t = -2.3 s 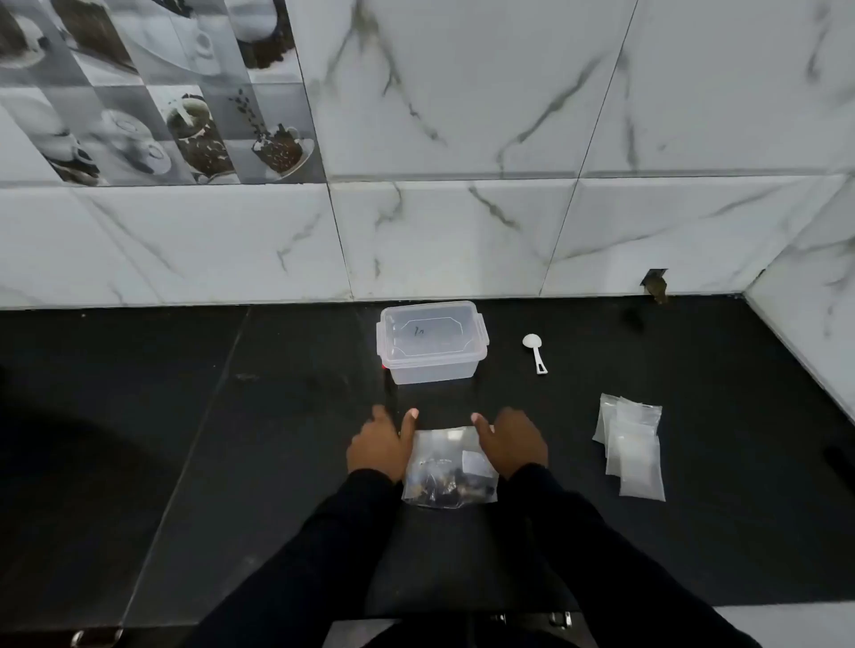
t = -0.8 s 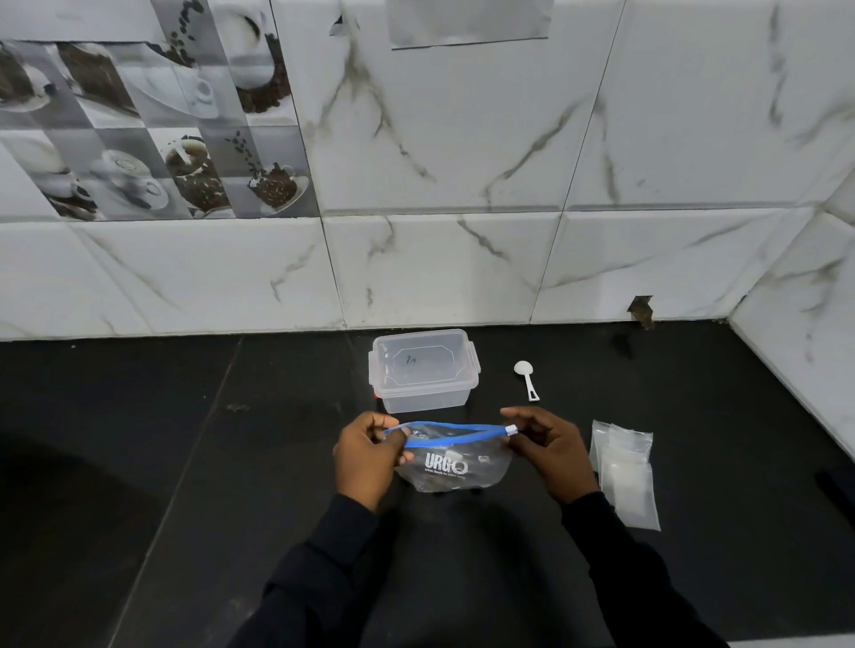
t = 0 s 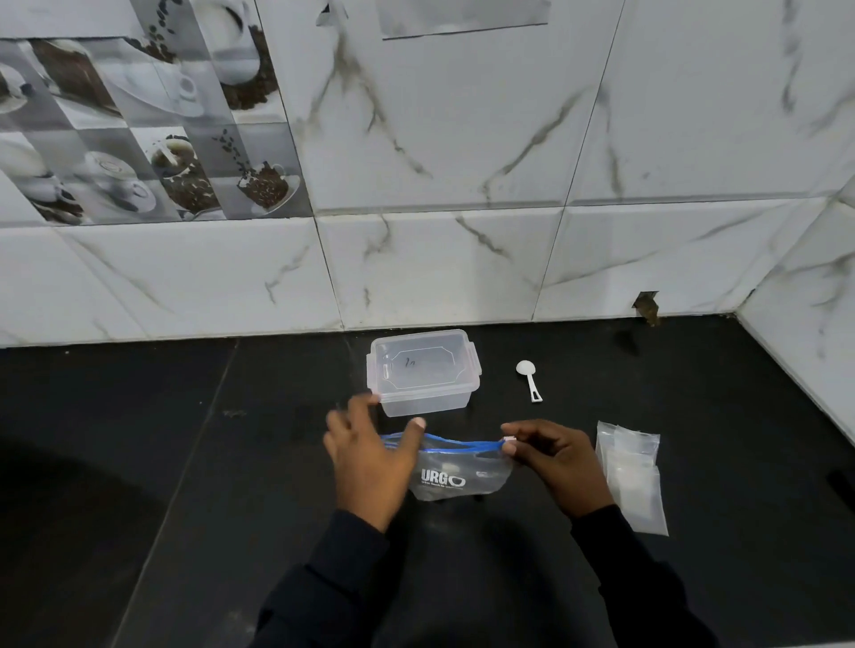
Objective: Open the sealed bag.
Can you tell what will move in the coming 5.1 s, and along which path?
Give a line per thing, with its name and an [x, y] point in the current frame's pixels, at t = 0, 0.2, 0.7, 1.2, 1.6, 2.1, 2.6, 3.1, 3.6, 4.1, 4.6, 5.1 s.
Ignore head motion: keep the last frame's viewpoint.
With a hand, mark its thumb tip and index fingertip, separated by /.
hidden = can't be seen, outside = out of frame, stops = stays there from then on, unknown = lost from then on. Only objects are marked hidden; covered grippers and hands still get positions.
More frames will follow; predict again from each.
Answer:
clear bag with blue zipper: [457, 466] [474, 477] [486, 484] [486, 477] [468, 470] [465, 471] [451, 477] [461, 481] [462, 475] [457, 477] [458, 466] [448, 485]
left hand: [417, 426]/[390, 408] [501, 442]/[492, 419] [508, 443]/[502, 444] [475, 449]/[479, 454] [440, 455]/[438, 460] [397, 452]/[400, 451] [418, 451]/[418, 451] [416, 460]/[416, 461] [419, 454]/[426, 450] [411, 453]/[409, 465] [434, 471]/[456, 466] [428, 482]/[435, 458]
right hand: [505, 447]/[503, 432] [502, 447]/[506, 436] [501, 448]/[510, 418] [510, 445]/[514, 413] [524, 440]/[526, 414] [520, 455]/[506, 433] [463, 467]/[446, 451] [479, 436]/[492, 460] [497, 459]/[481, 461] [494, 456]/[481, 427] [493, 462]/[479, 450] [466, 478]/[446, 481]

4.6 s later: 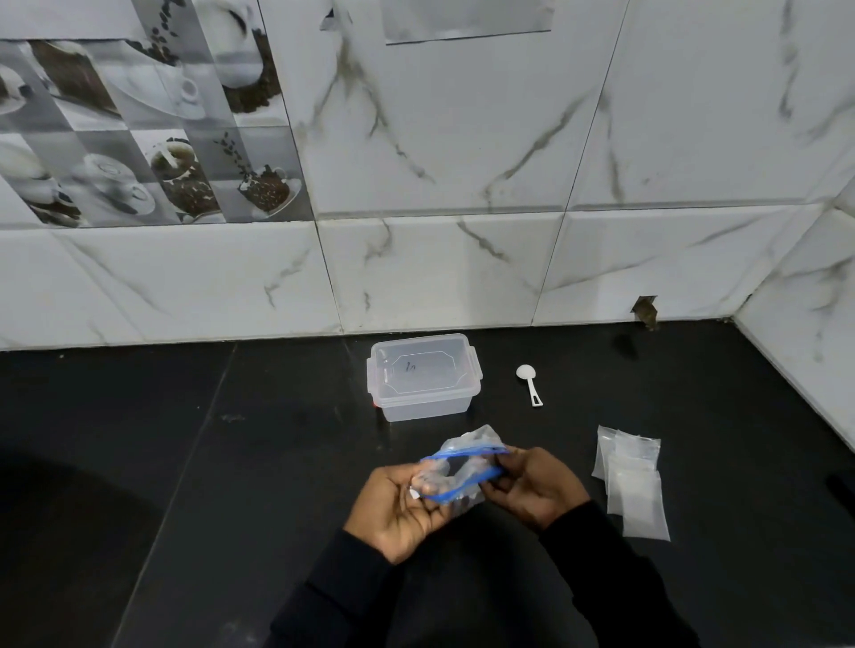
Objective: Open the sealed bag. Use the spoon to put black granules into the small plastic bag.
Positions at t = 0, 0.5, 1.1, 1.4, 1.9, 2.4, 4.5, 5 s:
clear bag with blue zipper: [461, 472] [451, 490] [453, 494] [449, 489] [456, 493] [474, 492] [466, 481] [466, 481]
left hand: [438, 477]/[459, 471] [431, 488]/[438, 463] [417, 488]/[438, 489] [460, 504]/[456, 459] [434, 491]/[451, 462] [462, 491]/[463, 483] unknown
right hand: [496, 467]/[481, 455] [470, 484]/[449, 487] [477, 490]/[469, 478] [479, 488]/[452, 470] [468, 488]/[458, 471] [522, 408]/[539, 404] unknown

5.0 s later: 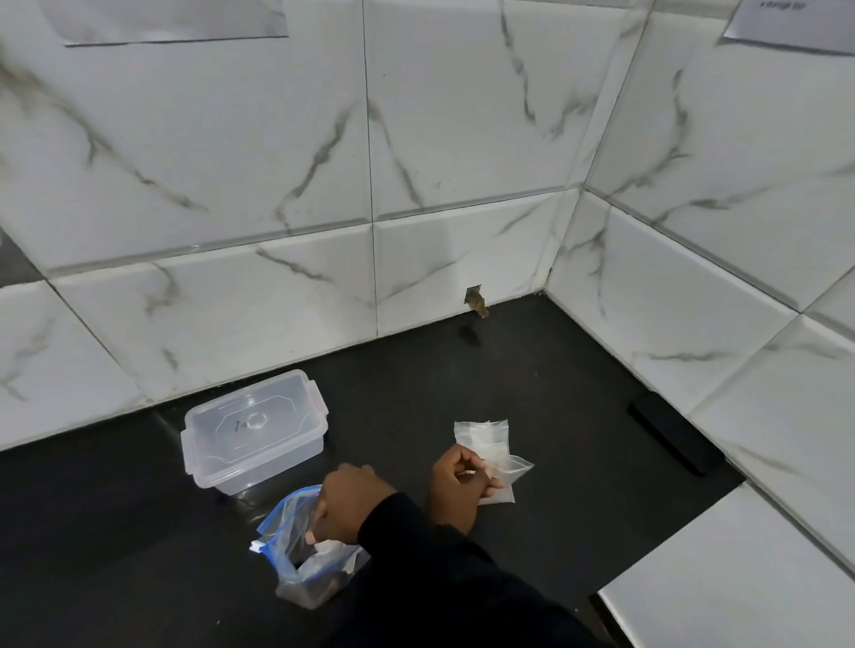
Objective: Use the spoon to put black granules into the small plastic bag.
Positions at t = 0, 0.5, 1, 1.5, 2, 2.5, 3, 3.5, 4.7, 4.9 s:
clear bag with blue zipper: [307, 550] [307, 550] [307, 550] [307, 550] [307, 550] [306, 552] [306, 535] [287, 547] [280, 561] [281, 568]
white plastic spoon: hidden [329, 540] [329, 540] [329, 540] [329, 543] [338, 527] [329, 522] [319, 515] [326, 531] [330, 520]
small clear plastic bag: hidden hidden [242, 521] [206, 523] outside [290, 634] [277, 596] [264, 635] [309, 619] [321, 628]

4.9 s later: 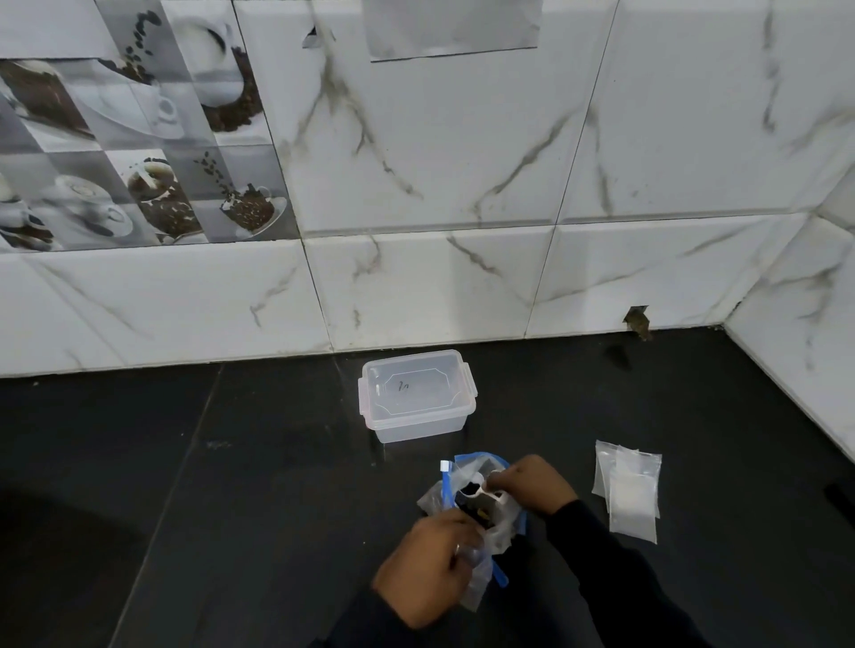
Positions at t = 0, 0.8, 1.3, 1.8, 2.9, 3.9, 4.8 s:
clear bag with blue zipper: [474, 508] [492, 508] [492, 508] [492, 508] [470, 523] [466, 505] [468, 506]
white plastic spoon: [478, 490] [481, 471] [463, 499] [466, 493] [478, 498] [478, 486] [479, 451]
small clear plastic bag: [476, 577] [463, 524] [455, 531] [456, 526] [462, 559] [444, 562] [442, 517]
left hand: [468, 548]/[484, 552] [455, 503]/[473, 489] [457, 515]/[465, 484] [454, 509]/[463, 490] [453, 557]/[466, 546] [430, 558]/[441, 548] [428, 497]/[445, 479]
right hand: [488, 491]/[511, 495] [504, 484]/[508, 494] [472, 531]/[478, 538] [475, 503]/[475, 511] [490, 489]/[494, 490] [487, 477]/[497, 474] [492, 460]/[494, 464]

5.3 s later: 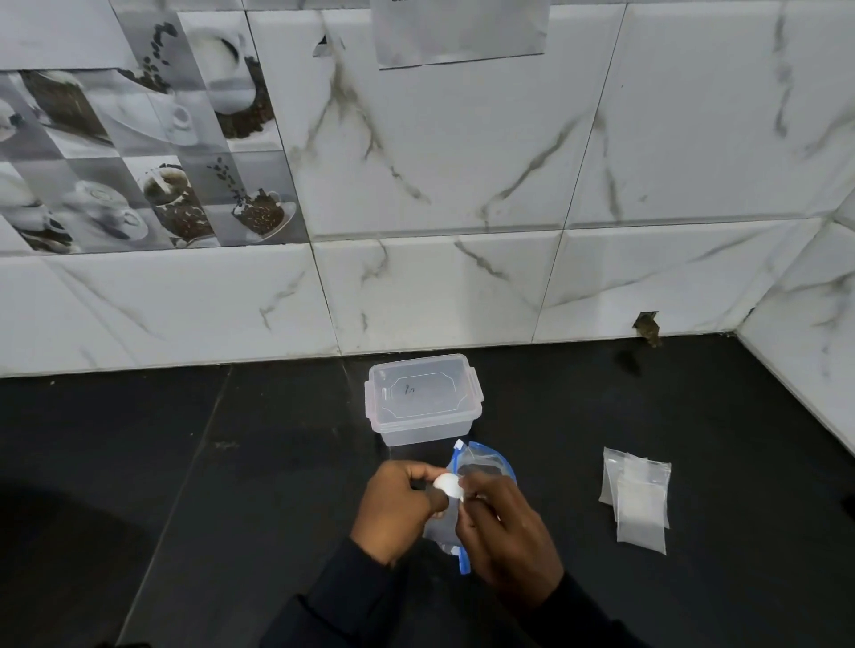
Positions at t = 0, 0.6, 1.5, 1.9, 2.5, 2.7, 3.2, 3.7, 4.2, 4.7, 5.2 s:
clear bag with blue zipper: [478, 470] [478, 470] [478, 470] [478, 470] [478, 470] [478, 470] [478, 470] [478, 470] [478, 470] [478, 470] [461, 507]
white plastic spoon: [452, 486] [486, 442] [483, 507] [483, 507] [483, 507] [483, 507] [483, 507] [483, 507] [483, 507] [470, 508] [475, 498]
small clear plastic bag: [442, 524] [434, 510] [440, 476] [462, 376] [627, 523] [668, 582] [665, 570] stops
small clear plastic bag: [641, 516] [641, 516] [641, 516] [641, 516] [641, 516] [641, 516] [652, 514] [633, 461] [530, 416] [392, 525] [487, 580]
left hand: [442, 502]/[457, 480] [430, 493]/[444, 473] [427, 458]/[440, 452] [453, 339]/[454, 341] [611, 484]/[603, 508] [646, 569]/[640, 586] [661, 562]/[636, 545] [622, 432]/[628, 447] [516, 426]/[541, 419] [368, 514]/[383, 513] [450, 571]/[468, 564]
right hand: [465, 502]/[467, 512] [498, 455]/[494, 461] [450, 476]/[448, 465] [472, 346]/[471, 317] [633, 513]/[632, 538] [666, 585]/[666, 594] [642, 520]/[664, 534] [626, 471]/[636, 481] [539, 418]/[543, 439] [475, 505]/[486, 491] [491, 492]/[498, 496]

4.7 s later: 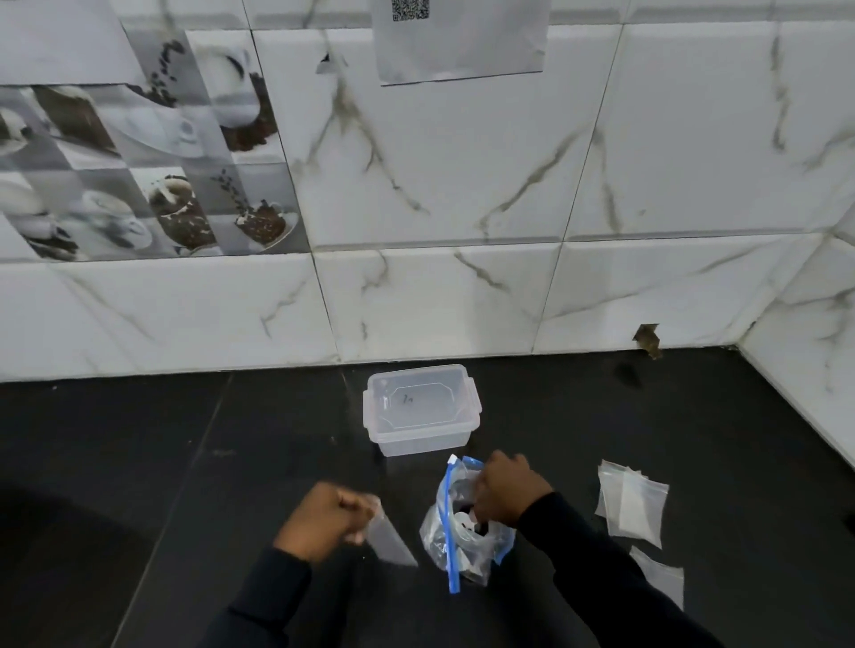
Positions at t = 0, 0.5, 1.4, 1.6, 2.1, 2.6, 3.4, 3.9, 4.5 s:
clear bag with blue zipper: [466, 526] [466, 527] [461, 506] [456, 507] [461, 509] [479, 509] stops
white plastic spoon: [466, 521] [472, 511] [476, 498] [473, 499] [484, 486] [463, 481] [456, 497] stops
small clear plastic bag: [386, 537] [481, 596] [457, 584] [453, 573] [424, 534] [452, 538] [448, 537] stops
left hand: [363, 526]/[377, 525] [445, 585]/[463, 578] [433, 576]/[441, 572] [430, 573]/[442, 568] [402, 526]/[419, 525] [436, 489]/[435, 498] [456, 500]/[460, 486] [449, 485]/[461, 479] [445, 480]/[453, 481]
right hand: [471, 518]/[482, 504] [487, 505]/[495, 509] [485, 488]/[489, 489] [482, 490]/[486, 493] [499, 491]/[520, 502] [481, 486]/[483, 497] [468, 525]/[463, 518] [470, 518]/[469, 520] [461, 515]/[465, 521]

